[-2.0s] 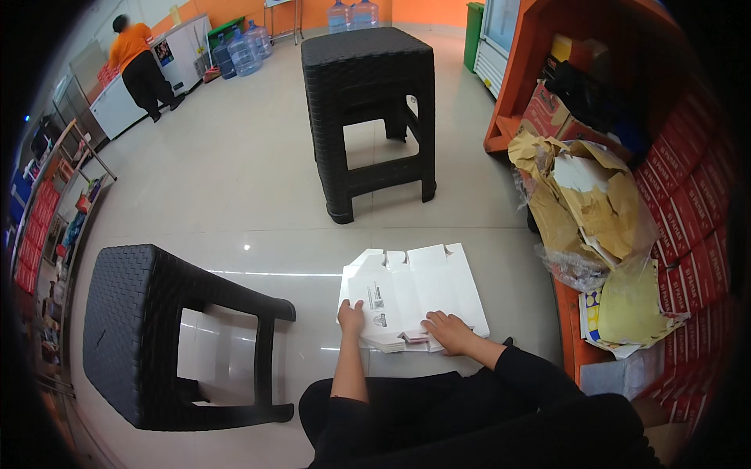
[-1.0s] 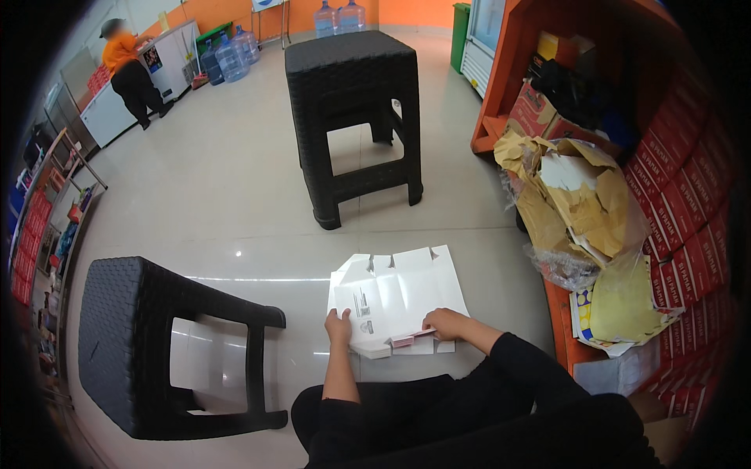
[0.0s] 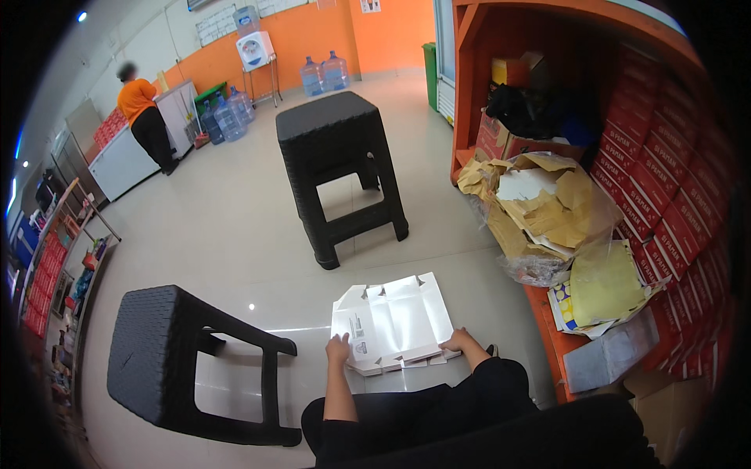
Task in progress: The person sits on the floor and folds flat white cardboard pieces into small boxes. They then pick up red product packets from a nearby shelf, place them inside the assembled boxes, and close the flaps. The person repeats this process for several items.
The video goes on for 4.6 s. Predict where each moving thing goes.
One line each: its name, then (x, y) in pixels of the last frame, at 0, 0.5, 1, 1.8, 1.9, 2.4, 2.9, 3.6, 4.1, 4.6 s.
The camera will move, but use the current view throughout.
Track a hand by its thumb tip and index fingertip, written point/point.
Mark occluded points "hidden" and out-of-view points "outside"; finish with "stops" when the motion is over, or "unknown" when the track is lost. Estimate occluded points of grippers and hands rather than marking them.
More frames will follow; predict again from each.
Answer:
red and white folding food box: (392, 320) (384, 327) (396, 316) (364, 369) (362, 369) (364, 368) (385, 366) (387, 378) (383, 369) (375, 368)
left hand: (340, 340)/(328, 338) (340, 349)/(330, 334) (324, 342)/(319, 336) (385, 361)/(388, 367) (388, 364)/(391, 370) (399, 375)/(397, 369) (419, 406)/(414, 398) (395, 339)/(396, 345) (398, 359)/(398, 349) (400, 363)/(396, 352)
right hand: (430, 348)/(443, 335) (427, 351)/(429, 329) (432, 328)/(422, 325) (413, 345)/(415, 338) (410, 349)/(412, 341) (403, 372)/(400, 367) (429, 332)/(440, 324) (431, 351)/(426, 346) (422, 368)/(413, 361) (418, 377)/(418, 369)

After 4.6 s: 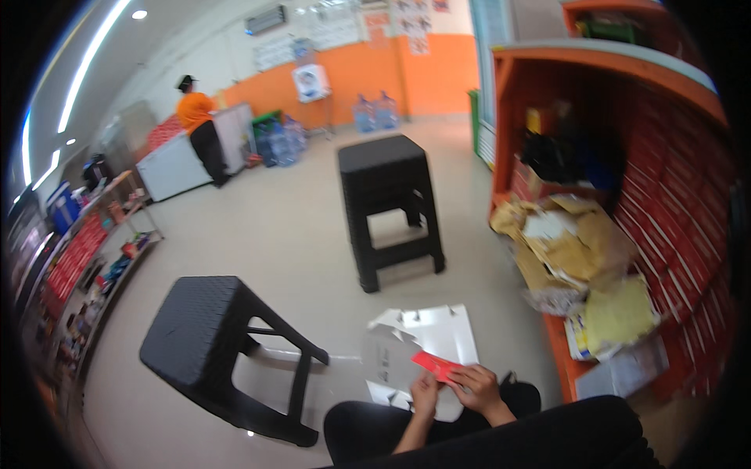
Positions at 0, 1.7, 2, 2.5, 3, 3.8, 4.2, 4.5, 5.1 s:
red and white folding food box: (415, 371) (433, 413) (436, 413) (456, 415) (472, 404) (463, 417) (468, 403) (451, 373) (463, 354)
left hand: (438, 371)/(437, 361) (429, 444)/(431, 418) (431, 444)/(437, 418) (456, 444)/(438, 401) (481, 434)/(480, 407) (405, 457)/(408, 439) (428, 444)/(441, 431) (455, 404)/(449, 384) (477, 394)/(458, 365)
right hand: (453, 382)/(454, 374) (445, 401)/(442, 390) (448, 408)/(443, 398) (463, 442)/(458, 404) (488, 421)/(500, 401) (529, 418)/(531, 406) (531, 413)/(530, 405) (511, 401)/(523, 389) (461, 390)/(468, 374)

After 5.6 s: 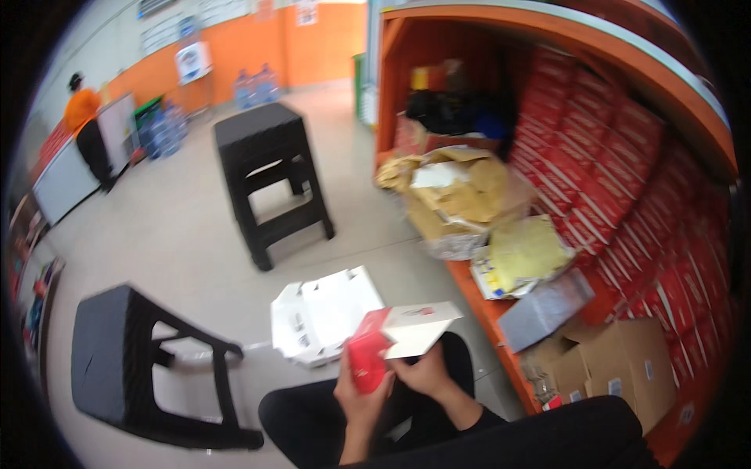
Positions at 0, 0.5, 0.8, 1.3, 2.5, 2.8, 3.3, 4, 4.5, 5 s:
red and white folding food box: (393, 340) (392, 343) (389, 339) (390, 344) (346, 321) (327, 316) (332, 321) stops
left hand: (393, 375)/(344, 343) (386, 367)/(344, 339) (383, 370)/(342, 342) (382, 370)/(335, 344) (299, 328)/(295, 314) (288, 322)/(283, 306) (305, 327)/(302, 319) (297, 317)/(304, 328) (303, 325)/(302, 333) (301, 325)/(305, 330)
right hand: (385, 353)/(391, 337) (380, 364)/(389, 353) (381, 363)/(386, 341) (370, 371)/(370, 341) (385, 284)/(381, 276) (366, 295)/(355, 284) (362, 307)/(360, 301) (358, 304)/(354, 297) (360, 312)/(355, 299) (358, 314)/(358, 305)

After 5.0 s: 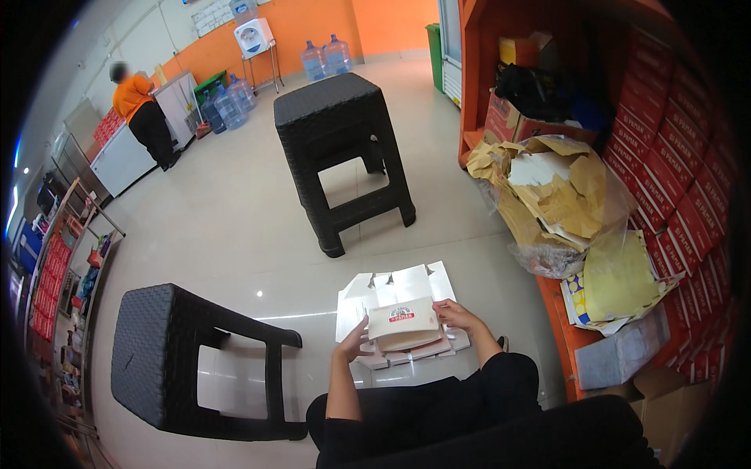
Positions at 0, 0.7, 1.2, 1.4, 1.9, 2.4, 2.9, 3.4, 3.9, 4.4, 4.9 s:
red and white folding food box: (404, 324) (398, 325) (390, 316) (389, 311) (388, 311) (388, 306) (379, 317) (400, 330) (401, 334) (404, 330) (394, 328)
left hand: (370, 321)/(374, 324) (378, 324)/(375, 326) (378, 325)/(366, 311) (377, 325)/(365, 304) (371, 319)/(363, 306) (369, 318)/(361, 303) (340, 340)/(317, 290) (399, 336)/(380, 291) (389, 332)/(380, 293) (394, 320)/(379, 290) (376, 311)/(367, 290)
right hand: (433, 316)/(434, 304) (408, 340)/(408, 303) (411, 309)/(416, 293) (406, 316)/(410, 296) (404, 318)/(422, 279) (408, 305)/(419, 283) (416, 305)/(413, 306) (413, 325)/(406, 285) (417, 315)/(416, 287) (413, 321)/(406, 279) (396, 343)/(397, 286)

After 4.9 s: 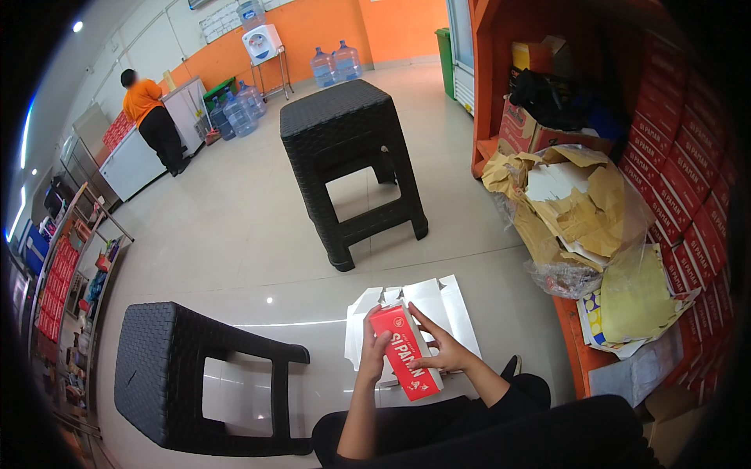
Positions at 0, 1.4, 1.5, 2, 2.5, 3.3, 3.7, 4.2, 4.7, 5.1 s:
red and white folding food box: (406, 349) (390, 345) (390, 345) (393, 345) (394, 345) (387, 395) (436, 382) (523, 333) (711, 300) (688, 347)
left hand: (388, 331)/(379, 308) (362, 322)/(371, 316) (360, 323)/(369, 315) (361, 323)/(369, 316) (363, 324)/(370, 314) (327, 378)/(324, 366) (396, 369)/(396, 356) (415, 365)/(413, 352) (349, 360)/(344, 352) (346, 360)/(342, 353)
right hand: (408, 366)/(410, 306) (414, 362)/(401, 321) (414, 361)/(400, 322) (415, 362)/(402, 323) (416, 357)/(403, 322) (430, 421)/(436, 373) (460, 445)/(473, 397) (568, 357)/(583, 302) unknown

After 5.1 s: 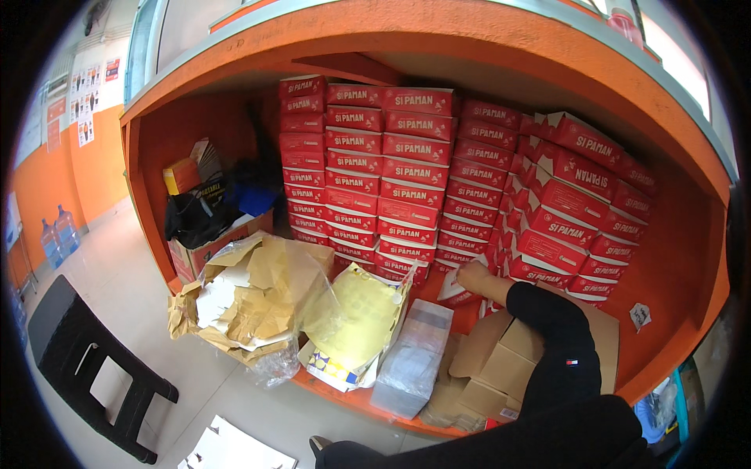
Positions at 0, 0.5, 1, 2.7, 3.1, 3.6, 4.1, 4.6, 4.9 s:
red and white folding food box: (462, 285) (464, 286) (446, 274) (459, 287) stops
closed brown cardboard box: (552, 352) (552, 352) (552, 352) (579, 340) (588, 343) (588, 343) (582, 338) stops
brown cardboard box with open flap: (487, 381) (487, 381) (487, 381) (487, 381) (498, 382) (534, 379) stops
right hand: (473, 294)/(464, 277) (468, 284)/(458, 278) (460, 276)/(457, 260) (543, 382)/(536, 358) (438, 393)/(438, 380) (498, 425)/(497, 411) (519, 376)/(532, 348) (481, 390)/(479, 369) (463, 399)/(460, 369)

